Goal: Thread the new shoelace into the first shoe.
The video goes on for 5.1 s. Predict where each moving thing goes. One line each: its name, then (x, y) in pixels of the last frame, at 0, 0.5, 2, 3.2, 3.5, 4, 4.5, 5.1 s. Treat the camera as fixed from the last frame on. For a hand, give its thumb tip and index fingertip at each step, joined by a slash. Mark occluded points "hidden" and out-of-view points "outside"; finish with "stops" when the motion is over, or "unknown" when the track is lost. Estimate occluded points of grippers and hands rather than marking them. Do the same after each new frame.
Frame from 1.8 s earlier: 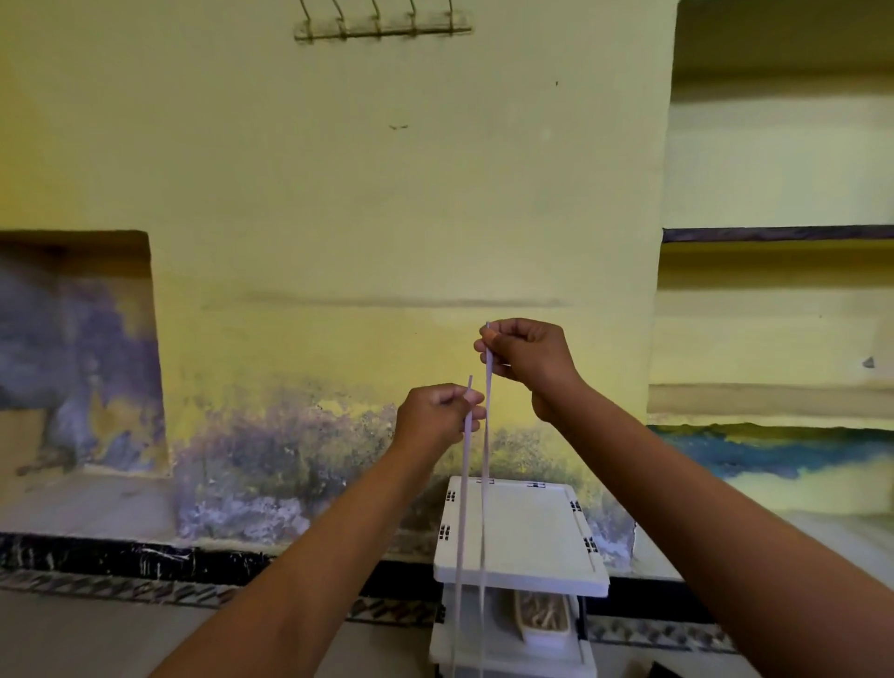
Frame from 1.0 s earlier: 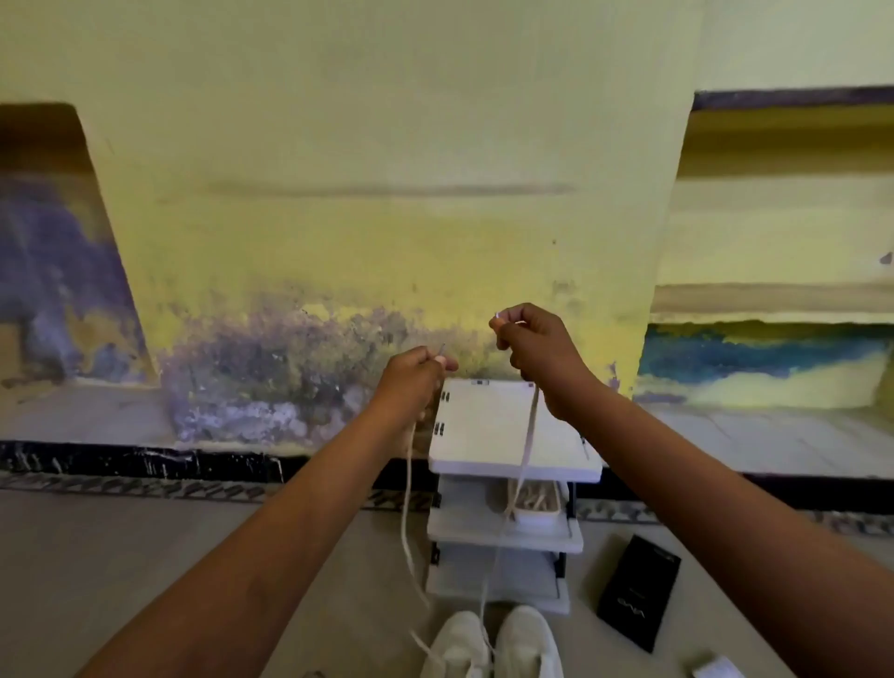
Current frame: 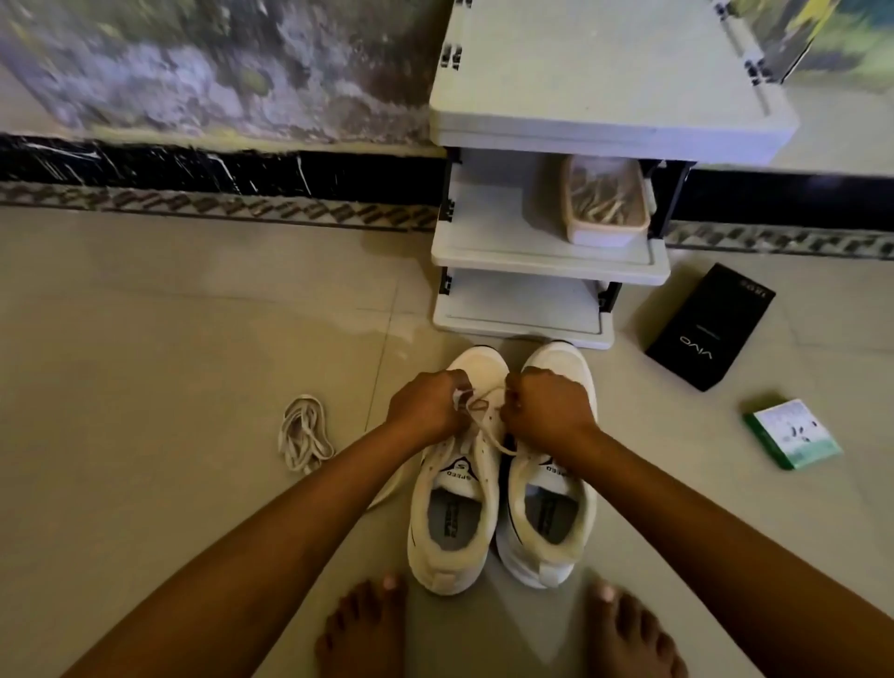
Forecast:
white shoelace: (483, 422) (482, 410) (363, 457) outside hidden hidden hidden hidden
left hand: (467, 414)/(468, 388) (472, 398)/(473, 392) (421, 372)/(419, 388) unknown
right hand: (499, 398)/(508, 392) (468, 434)/(478, 380) (453, 450)/(468, 380) unknown

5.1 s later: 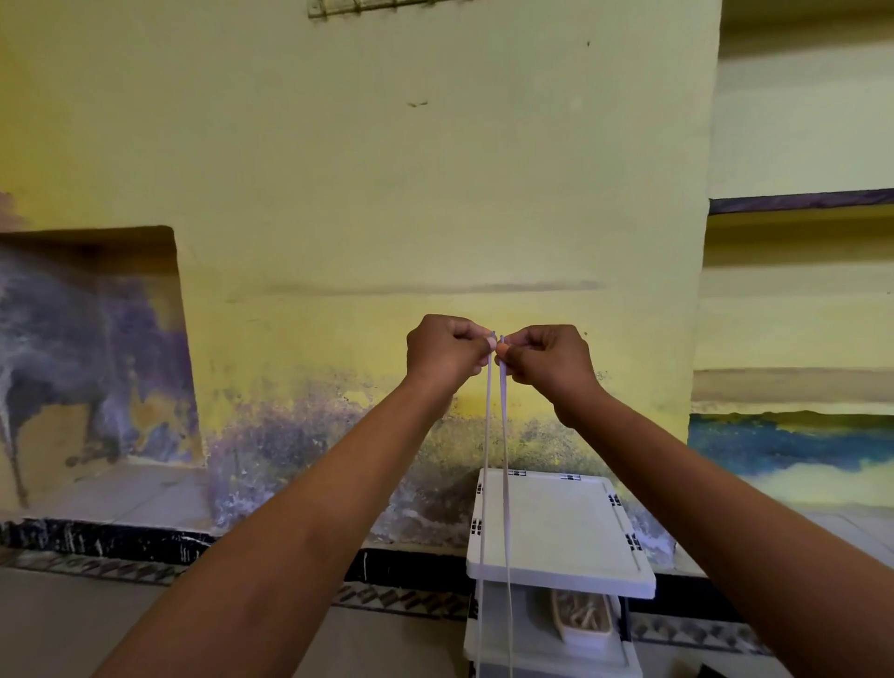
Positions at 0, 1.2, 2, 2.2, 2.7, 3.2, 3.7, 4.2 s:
white shoelace: (504, 468) (504, 478) (506, 489) (445, 605) outside outside outside outside
left hand: (488, 340)/(491, 340) (482, 331)/(484, 333) (473, 340)/(478, 343) (458, 414)/(467, 422) outside outside outside outside
right hand: (496, 344)/(498, 351) (497, 351)/(495, 358) (499, 356)/(496, 365) (522, 423)/(522, 434) outside outside outside outside

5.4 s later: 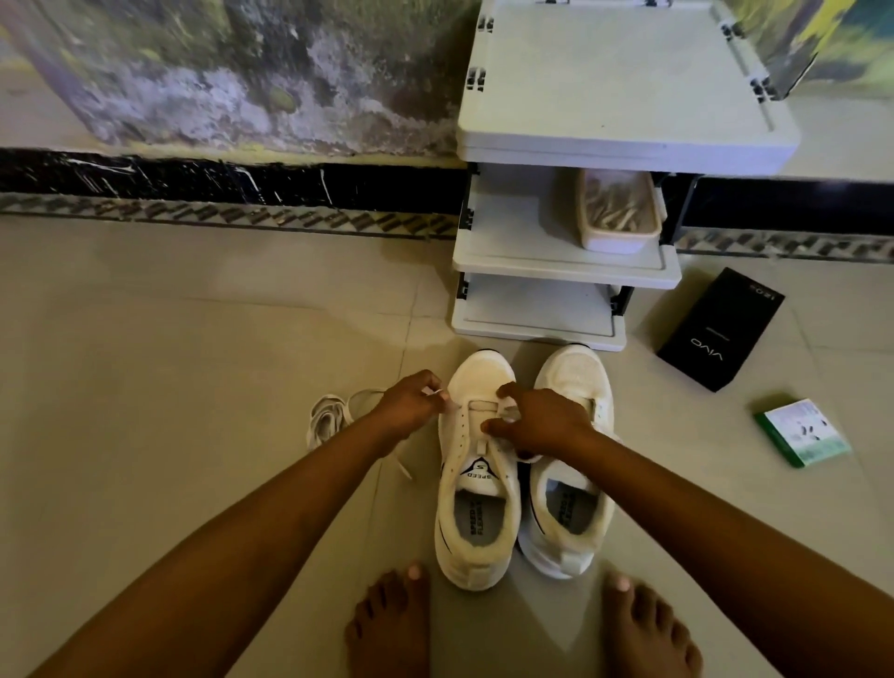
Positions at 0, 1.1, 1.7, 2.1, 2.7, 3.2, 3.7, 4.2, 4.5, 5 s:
white shoelace: (450, 404) hidden hidden hidden outside (423, 514) (425, 489) (414, 490) (375, 418) (378, 419)

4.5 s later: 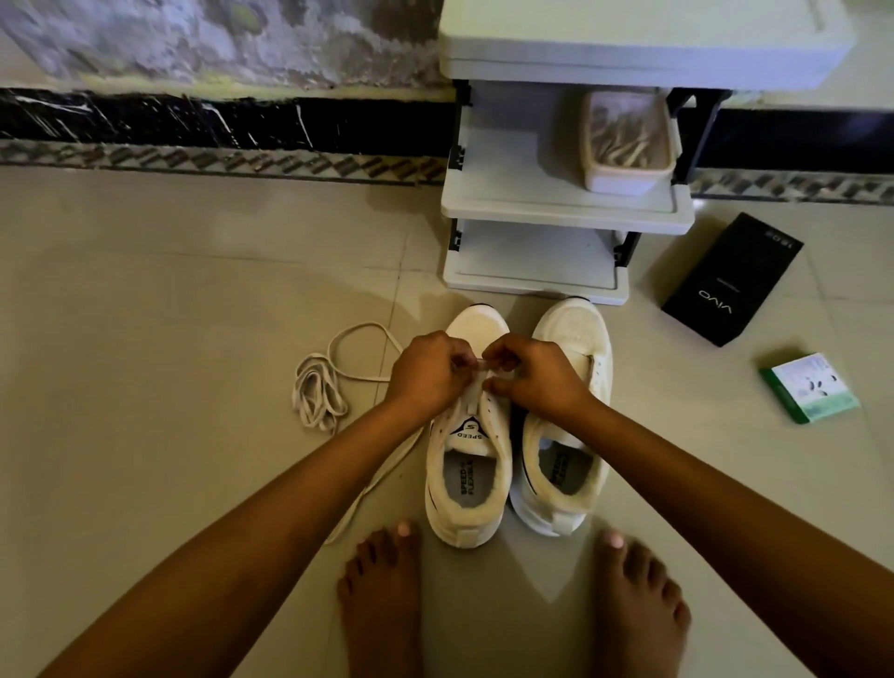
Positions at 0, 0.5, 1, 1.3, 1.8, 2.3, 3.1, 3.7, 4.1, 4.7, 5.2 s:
white shoelace: (360, 377) (364, 378) (367, 379) (369, 380) (479, 370) (524, 328) (506, 377) (482, 368) (389, 431) (480, 364) (506, 371)
left hand: (470, 363)/(477, 364) (489, 359)/(488, 356) (485, 373)/(491, 374) (483, 374)/(482, 357) (478, 387)/(469, 342) (480, 386)/(469, 341) (482, 384)/(471, 348) (482, 384)/(462, 335) (475, 333)/(483, 352) (414, 341)/(428, 344) (461, 328)/(465, 329)
right hand: (484, 382)/(483, 351) (496, 382)/(500, 360) (497, 380)/(498, 362) (500, 364)/(501, 362) (506, 338)/(508, 339) (559, 228)/(553, 240) (488, 324)/(500, 324) (529, 361)/(537, 361) (486, 365)/(484, 319) (506, 325)/(525, 345) (502, 319)/(496, 336)

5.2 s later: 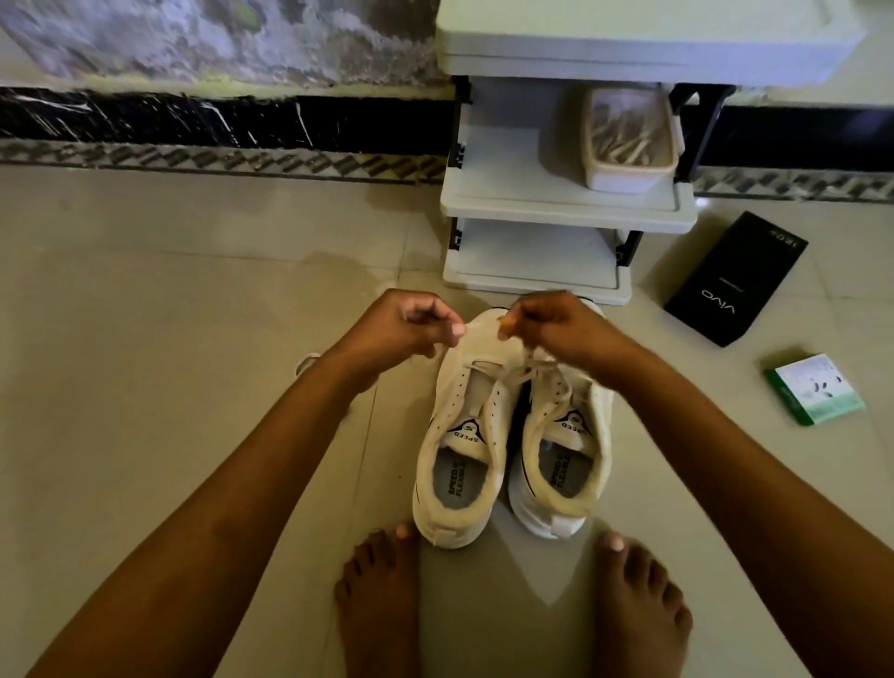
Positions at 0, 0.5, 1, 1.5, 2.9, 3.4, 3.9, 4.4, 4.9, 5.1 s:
white shoelace: (506, 372) (486, 364) (488, 367) (466, 364) (464, 341) (468, 341) (438, 363) (502, 350) (416, 334) (453, 367)
left hand: (460, 328)/(464, 329) (465, 327)/(476, 320) (465, 331)/(480, 326) (446, 375)/(451, 364) (422, 392)/(443, 375) (453, 362)/(450, 370) (415, 323)/(418, 333) (465, 374)/(466, 374) (362, 248)/(382, 243) (426, 319)/(433, 327)
right hand: (501, 319)/(495, 336) (486, 328)/(485, 280) (477, 334)/(472, 339) (475, 369)/(475, 376) (461, 365)/(461, 373) (457, 367)/(456, 369) (457, 358)/(466, 357) (522, 313)/(544, 275) (452, 395)/(458, 336) (456, 393)/(465, 337)

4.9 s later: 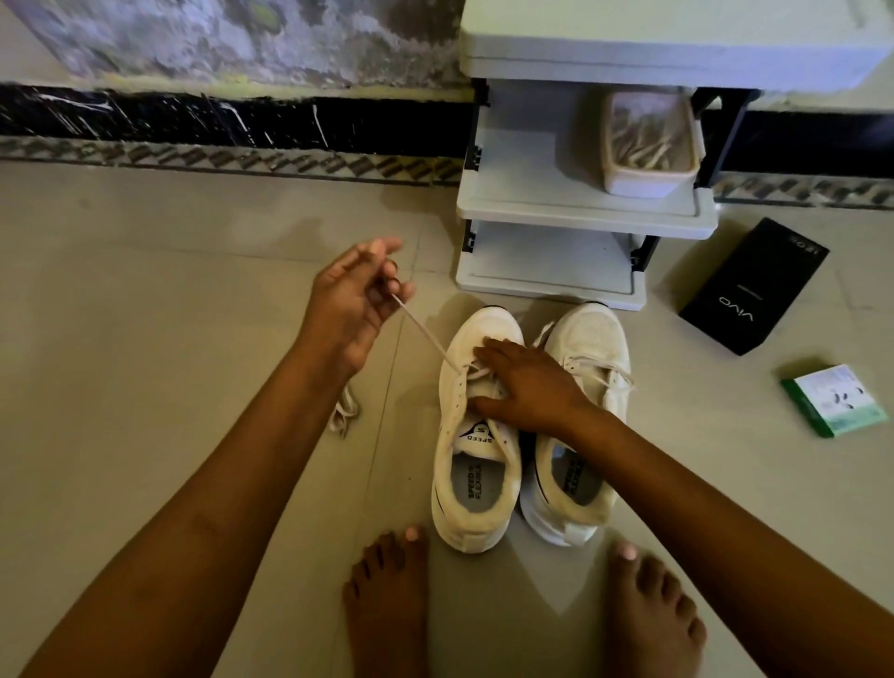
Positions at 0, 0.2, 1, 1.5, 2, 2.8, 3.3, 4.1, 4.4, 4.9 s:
white shoelace: (430, 337) (466, 370) (476, 366) (484, 371) (443, 320) (478, 368) (493, 377) (406, 366) (490, 371) (506, 371)
left hand: (379, 249)/(399, 245) (440, 322)/(447, 330) (465, 351)/(459, 366) (463, 372)/(457, 375) (427, 324)/(421, 308) (438, 340)/(450, 337) (483, 376)/(489, 367) (500, 383)/(508, 384) (493, 392)/(508, 373) (488, 414)/(490, 352)
right hand: (465, 398)/(471, 339) (469, 396)/(478, 340) (471, 394)/(484, 339) (472, 396)/(486, 338) (474, 399)/(484, 337) (474, 400)/(497, 348) (491, 389)/(510, 392) (515, 388)/(507, 388) (511, 384)/(509, 379) (548, 340)/(541, 341)

